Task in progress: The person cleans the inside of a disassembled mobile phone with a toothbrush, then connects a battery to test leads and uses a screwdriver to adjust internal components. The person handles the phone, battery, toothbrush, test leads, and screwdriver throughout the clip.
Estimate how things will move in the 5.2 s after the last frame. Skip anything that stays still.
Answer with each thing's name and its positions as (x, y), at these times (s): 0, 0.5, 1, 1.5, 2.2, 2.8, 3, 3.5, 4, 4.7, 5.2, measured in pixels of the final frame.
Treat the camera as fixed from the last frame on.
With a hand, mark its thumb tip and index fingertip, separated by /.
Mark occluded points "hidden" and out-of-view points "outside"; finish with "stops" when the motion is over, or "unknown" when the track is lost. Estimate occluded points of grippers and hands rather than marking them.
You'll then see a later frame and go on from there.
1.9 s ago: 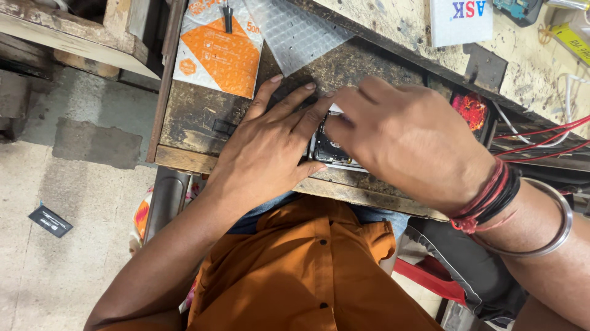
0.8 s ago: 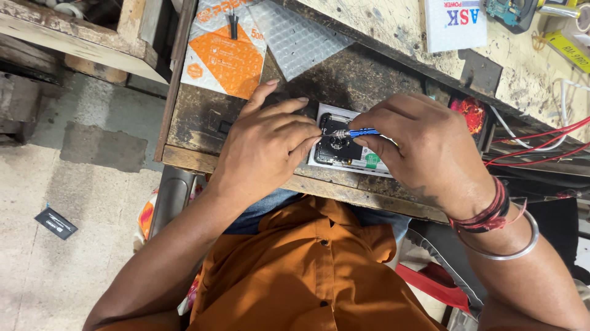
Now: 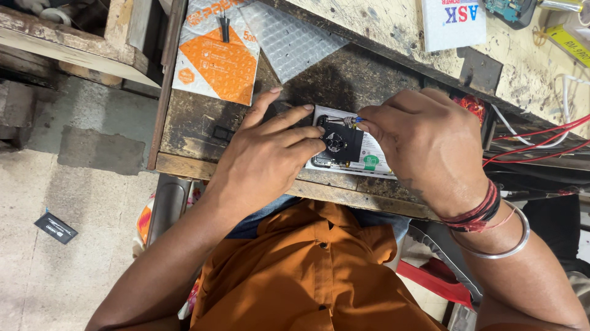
blue precision screwdriver: (356, 120) (347, 120) (358, 166) (358, 169) hidden hidden hidden hidden hidden hidden (360, 175)
right hand: (363, 126)/(367, 118) (357, 130)/(359, 119) (366, 173)/(364, 162) (368, 182)/(360, 170) (370, 181)/(371, 176) (368, 186)/(362, 176) (370, 184)/(360, 166) (373, 190)/(354, 168) (373, 189)/(354, 167) (375, 194)/(351, 178) (369, 183)/(363, 172)

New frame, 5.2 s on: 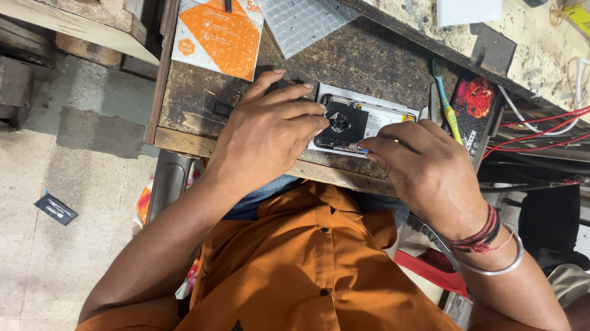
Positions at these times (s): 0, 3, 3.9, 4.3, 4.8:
blue precision screwdriver: (363, 150) (401, 133) (359, 149) hidden hidden
right hand: (372, 158)/(367, 146) (403, 139)/(412, 130) (381, 165)/(360, 140) (358, 177)/(347, 151) (350, 164)/(358, 153)

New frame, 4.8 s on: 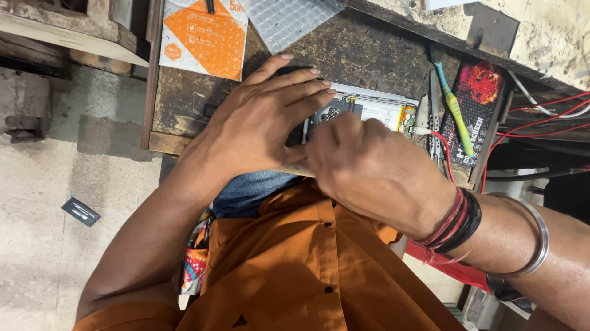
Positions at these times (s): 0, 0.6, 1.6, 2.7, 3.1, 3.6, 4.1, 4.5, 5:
blue precision screwdriver: hidden hidden hidden (339, 128) (335, 124) (349, 123) (350, 118) (351, 114) (342, 122)
left hand: (312, 159)/(327, 93) (311, 148)/(327, 90) stops
right hand: (336, 157)/(344, 146) (346, 153)/(349, 139) (349, 152)/(343, 140) (351, 138)/(346, 124) (347, 135)/(344, 120) (356, 147)/(346, 132) (345, 135)/(339, 123) (361, 133)/(337, 122) (351, 137)/(353, 124)

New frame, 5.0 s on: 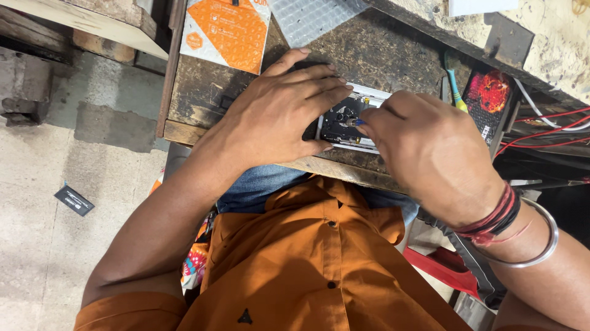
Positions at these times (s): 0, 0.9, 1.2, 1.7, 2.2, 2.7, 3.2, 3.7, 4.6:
right hand: (367, 137)/(370, 124) (370, 137)/(377, 130) (368, 135)/(375, 128) (369, 137)/(380, 133) (366, 137)/(375, 133) (372, 129)/(384, 124) (367, 139)/(374, 133) (366, 140)/(369, 133) (365, 138)/(370, 130)

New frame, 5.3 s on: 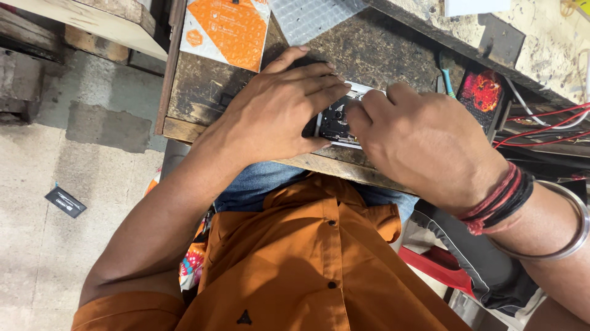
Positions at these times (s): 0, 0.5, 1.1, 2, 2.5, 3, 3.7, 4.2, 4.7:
blue precision screwdriver: hidden (366, 116) (373, 122) (394, 130) (397, 130) (401, 135) stops
left hand: (323, 143)/(340, 84) (323, 143)/(343, 84) (334, 139)/(341, 96) outside unknown
right hand: (376, 134)/(370, 122) (378, 134)/(370, 123) (386, 126)/(373, 113) (391, 133)/(400, 126) (396, 134)/(407, 127) (399, 137)/(409, 131) stops

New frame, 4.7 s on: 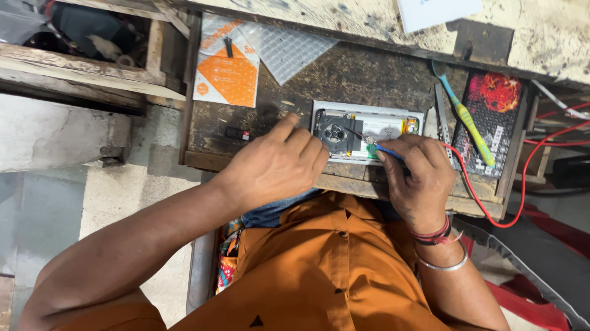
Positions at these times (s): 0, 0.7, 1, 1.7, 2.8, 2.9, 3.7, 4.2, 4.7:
blue precision screwdriver: (381, 148) (378, 141) (378, 138) (370, 123) (369, 174) (368, 175) (365, 177) stops
left hand: (307, 160)/(304, 151) (319, 152)/(315, 138) (317, 148)/(308, 140) (304, 139)/(303, 131) (321, 159)/(323, 101) (321, 159)/(323, 101) (324, 159)/(324, 100) (324, 158)/(324, 99) (322, 158)/(320, 97)
right hand: (382, 151)/(387, 144) (379, 145)/(381, 137) (381, 144)/(382, 134) (367, 124)/(368, 108) (371, 179)/(352, 154) (368, 178)/(349, 153) (370, 177)/(346, 152) (372, 175)/(345, 154) (365, 180)/(346, 154)

